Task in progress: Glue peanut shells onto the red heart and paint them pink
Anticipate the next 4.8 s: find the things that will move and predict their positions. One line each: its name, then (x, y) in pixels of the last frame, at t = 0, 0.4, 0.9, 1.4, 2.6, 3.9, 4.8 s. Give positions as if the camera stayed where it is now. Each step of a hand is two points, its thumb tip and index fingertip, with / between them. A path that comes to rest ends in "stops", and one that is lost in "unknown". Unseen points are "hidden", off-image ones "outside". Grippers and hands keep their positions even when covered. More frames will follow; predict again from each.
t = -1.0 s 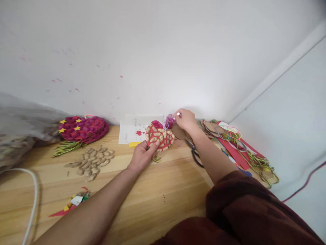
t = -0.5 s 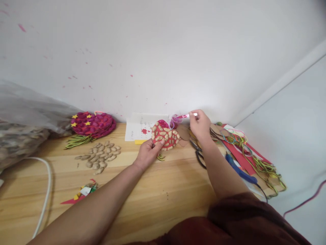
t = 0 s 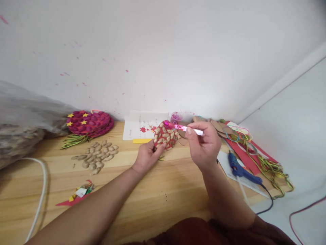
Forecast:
right hand: (188, 129)/(189, 126) (186, 135)/(186, 131) (186, 135)/(186, 132) (187, 135)/(187, 132) (189, 135)/(188, 133) stops

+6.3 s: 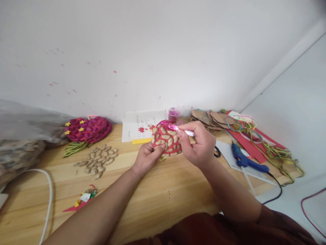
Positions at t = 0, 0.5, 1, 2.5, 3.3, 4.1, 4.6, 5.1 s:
left hand: (167, 144)/(159, 157) (166, 144)/(158, 156) (167, 144)/(158, 157) (165, 144)/(156, 157) (167, 144)/(160, 155) (168, 145)/(166, 151) (167, 146)/(166, 149) (166, 145)/(166, 148)
right hand: (180, 132)/(179, 130) (179, 134)/(177, 132) (178, 133)/(178, 131) (180, 128)/(179, 128) (178, 131)/(176, 130) (175, 133)/(173, 132) stops

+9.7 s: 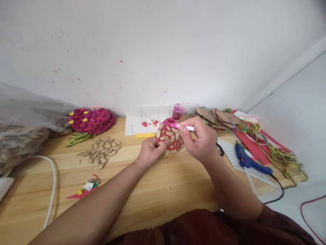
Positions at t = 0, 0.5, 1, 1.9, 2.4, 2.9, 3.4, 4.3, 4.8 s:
white-handled paintbrush: (180, 127) (182, 125) (185, 121) (184, 122) (185, 121) (185, 122) (184, 122) (187, 105) (184, 105)
right hand: (181, 127)/(181, 128) (184, 126)/(183, 126) (188, 122)/(187, 122) (187, 122)/(186, 122) (188, 122)/(187, 122) (188, 122)/(188, 123) (188, 122)/(186, 122) (189, 101)/(189, 102) (182, 105)/(182, 106)

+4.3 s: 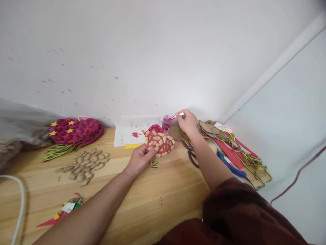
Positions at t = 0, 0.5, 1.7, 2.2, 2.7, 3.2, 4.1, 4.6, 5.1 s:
white-handled paintbrush: (175, 117) (172, 117) (169, 136) (171, 136) (171, 136) (171, 137) (173, 138) (169, 142) (170, 141)
left hand: (159, 147)/(154, 154) (161, 150)/(159, 150) (160, 148)/(160, 150) (159, 150)/(159, 151) (160, 150)/(159, 151) stops
right hand: (177, 114)/(177, 115) (171, 117)/(171, 118) (172, 137)/(170, 136) (174, 136)/(173, 134) (173, 137)/(172, 135) (173, 138)/(172, 135) (174, 139)/(173, 136) (170, 142)/(169, 142) (170, 142)/(168, 140)

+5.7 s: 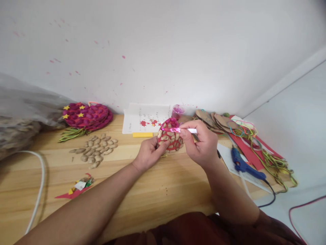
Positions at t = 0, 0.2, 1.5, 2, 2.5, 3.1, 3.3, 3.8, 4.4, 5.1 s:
right hand: (182, 131)/(180, 131) (183, 130)/(180, 130) (185, 126)/(183, 125) (186, 126)/(183, 125) (181, 129)/(179, 128) (186, 126)/(183, 124) (183, 128)/(181, 127) (183, 129)/(180, 128) (183, 129)/(181, 128) (185, 127)/(183, 125)

